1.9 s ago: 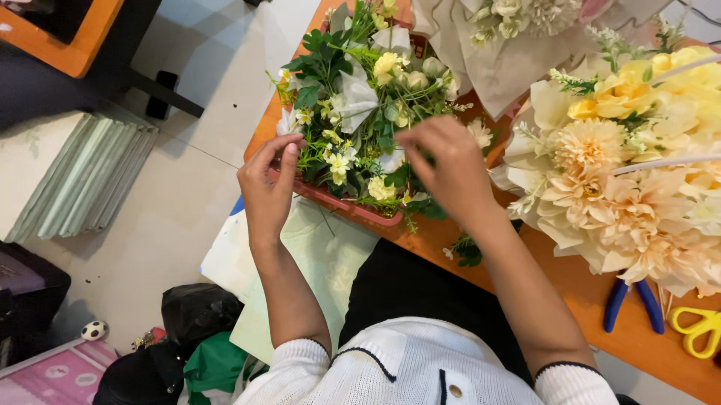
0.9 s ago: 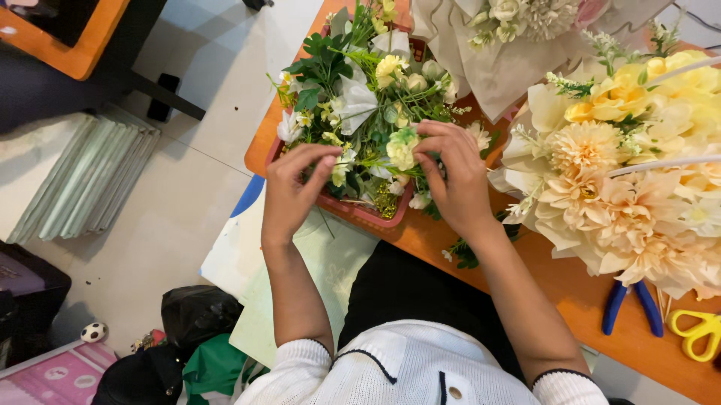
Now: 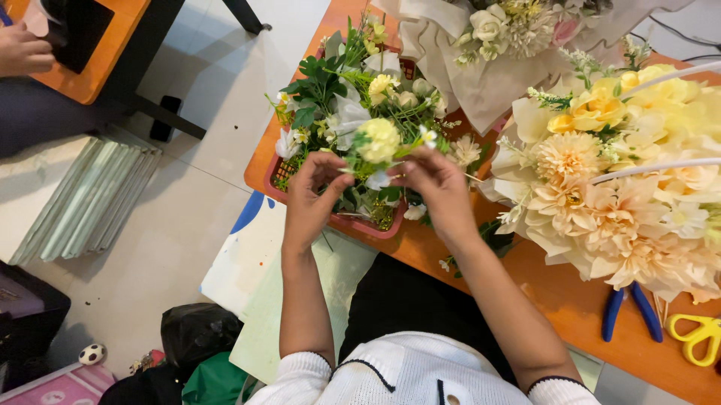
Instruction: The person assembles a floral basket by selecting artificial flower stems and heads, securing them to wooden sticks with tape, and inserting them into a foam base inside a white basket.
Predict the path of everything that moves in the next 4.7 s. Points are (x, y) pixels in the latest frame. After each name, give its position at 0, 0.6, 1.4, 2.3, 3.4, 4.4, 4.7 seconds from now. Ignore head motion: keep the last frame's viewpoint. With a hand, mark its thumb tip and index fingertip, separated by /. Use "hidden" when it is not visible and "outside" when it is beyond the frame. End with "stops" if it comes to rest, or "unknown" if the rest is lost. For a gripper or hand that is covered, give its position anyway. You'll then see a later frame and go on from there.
pale yellow carnation stem: (377, 141) (386, 122) (362, 145) (370, 146) (344, 149) (480, 245) (557, 254)
feathery green sprig with small white flower: (412, 146) (409, 122) (390, 138) (395, 142) (370, 182) hidden hidden
small green leafy sprig: hidden hidden (325, 161) (361, 149) (328, 192) (484, 308) (553, 316)
left hand: (352, 176)/(345, 165) (369, 173)/(376, 167) (384, 169)/(365, 151) (383, 165)/(356, 150) (349, 160)/(324, 146) (465, 191)/(465, 173) (491, 189)/(486, 186)
right hand: (407, 167)/(404, 158) (397, 159)/(395, 153) (393, 177)/(387, 172) (388, 193)/(392, 182) (393, 201)/(394, 192) (480, 252)/(488, 246) (553, 269)/(552, 274)

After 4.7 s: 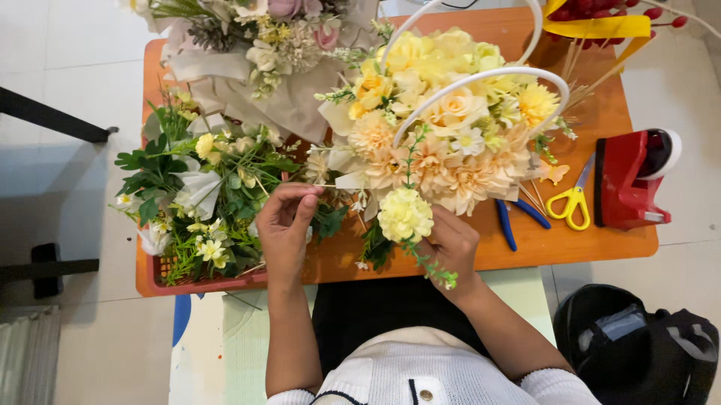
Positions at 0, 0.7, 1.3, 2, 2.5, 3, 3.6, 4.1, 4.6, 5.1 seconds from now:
pale yellow carnation stem: (404, 215) (425, 216) (372, 215) (335, 186) (333, 183) (293, 176) (301, 210) (307, 211) (323, 197) (396, 138)
small green leafy sprig: (430, 266) (474, 222) (411, 189) (358, 159) (357, 159) (273, 235) (286, 268) (273, 255) (195, 232) hidden
left hand: (314, 194)/(312, 193) (387, 224)/(385, 215) (381, 227)/(374, 223) (343, 201)/(347, 206) (341, 203)/(339, 199) (321, 205)/(322, 201) (293, 221)/(290, 219) (279, 216)/(281, 213) (191, 241)/(175, 198) (308, 198)/(328, 181)
right hand: (409, 228)/(415, 231) (413, 230)/(428, 238) (377, 235)/(381, 237) (363, 234)/(357, 234) (351, 223)/(347, 226) (331, 213)/(332, 201) (304, 209)/(302, 218) (288, 213)/(292, 211) (313, 204)/(312, 203) (365, 147)/(379, 144)

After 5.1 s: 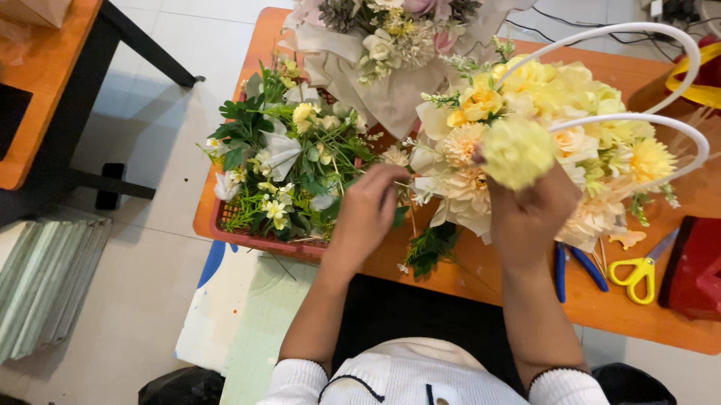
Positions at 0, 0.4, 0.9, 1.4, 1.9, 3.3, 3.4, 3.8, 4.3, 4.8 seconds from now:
pale yellow carnation stem: (516, 153) (554, 127) (671, 125) (637, 179) (617, 177) (636, 244) (625, 246) (621, 246) (630, 241) (643, 249)
white-handled basket of yellow and peach flowers: (541, 149) (545, 156) (575, 153) (585, 157) (544, 169) (569, 129) stops
left hand: (388, 188)/(413, 177) (428, 209)/(442, 189) (478, 223)/(494, 223) (563, 110)/(593, 63) (555, 149)/(571, 131) (547, 222)/(570, 211) (549, 219)/(578, 210) (551, 217)/(561, 212) (553, 217)/(559, 216) (625, 259)/(632, 256)
right hand: (481, 154)/(494, 154) (537, 151)/(528, 168) (654, 152)/(626, 158) (618, 197)/(619, 192) (615, 201)/(616, 202) (616, 239)/(624, 236) (607, 240)/(619, 232) (611, 236)/(618, 231) (623, 241)/(621, 250) (625, 257)/(634, 258)

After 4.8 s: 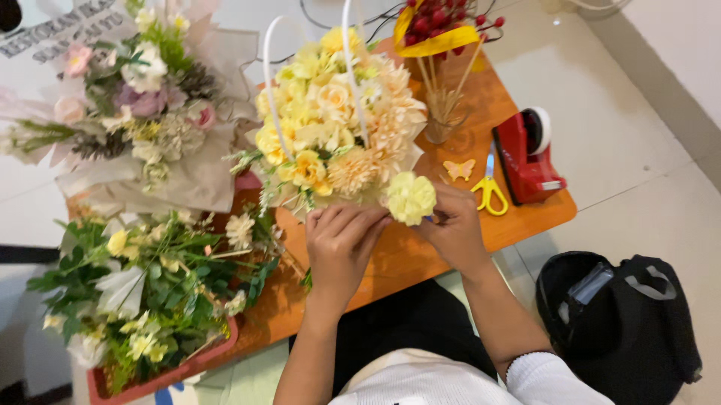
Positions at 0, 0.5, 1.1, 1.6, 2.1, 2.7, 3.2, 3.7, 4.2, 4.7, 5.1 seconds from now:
pale yellow carnation stem: (410, 198) (394, 155) (370, 108) (337, 83) (295, 73) (318, 70) (449, 64) (493, 102) (536, 112) (527, 113) (526, 112)
wooden skewer: hidden (483, 79) (470, 65) (456, 119) (402, 171) (397, 183) (463, 184) (496, 194) (528, 200) stops
left hand: (388, 219)/(389, 215) (393, 201)/(394, 196) (388, 172)/(394, 156) (381, 167)/(374, 126) (373, 162)/(360, 128) (389, 163)/(383, 143) (466, 159)/(462, 148) (498, 174)/(496, 170) (534, 178)/(532, 175) stops
right hand: (402, 212)/(410, 208) (468, 114)/(466, 106) (444, 94)/(446, 91) (495, 112)/(503, 109) (435, 182)/(449, 186) (407, 203)/(410, 193) (460, 201)/(464, 193) (537, 169)/(544, 169) (547, 150)/(548, 157) (568, 170)/(566, 172) (557, 190)/(558, 194)

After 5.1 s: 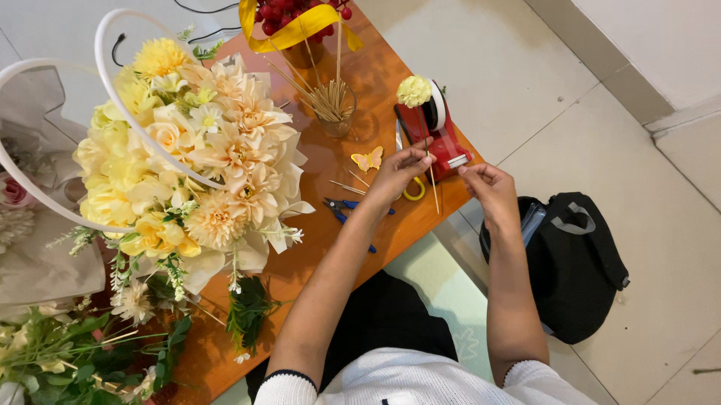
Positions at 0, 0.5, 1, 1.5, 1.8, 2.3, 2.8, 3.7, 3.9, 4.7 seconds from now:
pale yellow carnation stem: (413, 91) (414, 89) (415, 79) (382, 86) (385, 91) (390, 91) (381, 103) (392, 100) (378, 107) (371, 100)
wooden skewer: (434, 188) (438, 188) (404, 204) (366, 226) (359, 218) (360, 238) (361, 251) (367, 234) (365, 234) (357, 220)
left hand: (433, 160)/(434, 156) (434, 159)/(435, 155) (409, 172)/(406, 154) (378, 193)/(358, 188) (373, 195)/(355, 194) (369, 204)/(350, 195) (372, 218)/(351, 196) (369, 204)/(379, 206) (368, 202)/(377, 205) (362, 191)/(371, 200)
right hand: (462, 170)/(465, 173) (461, 173)/(464, 171) (438, 177)/(437, 175) (376, 188)/(380, 187) (370, 190)/(372, 189) (369, 196)/(377, 190) (368, 220)/(361, 212) (372, 201)/(360, 187) (364, 202)/(359, 198) (361, 191)/(360, 189)

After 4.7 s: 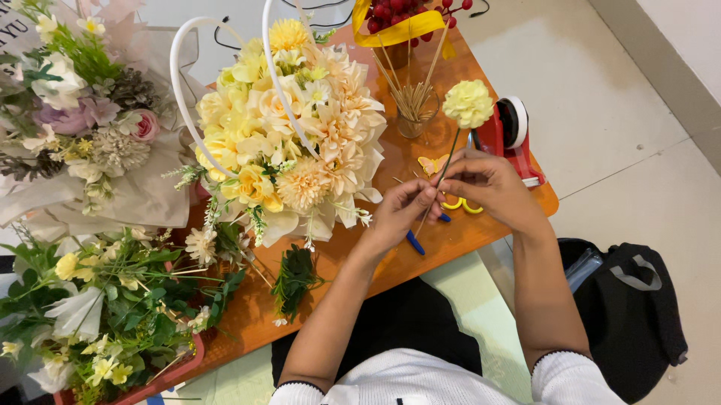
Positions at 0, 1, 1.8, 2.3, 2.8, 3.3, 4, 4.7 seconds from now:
pale yellow carnation stem: (467, 104) (472, 88) (478, 90) (478, 93) (451, 87) (469, 86) (458, 81) (456, 84)
wooden skewer: (426, 214) (428, 215) (426, 200) (426, 222) (427, 229) (423, 222) (420, 217) (424, 211)
right hand: (438, 186)/(438, 184) (432, 177)/(441, 174) (434, 182)/(437, 177) (433, 186)/(436, 184) (430, 185)/(435, 183) (429, 184)/(438, 181) (435, 160)/(429, 173) (422, 183)/(433, 180)

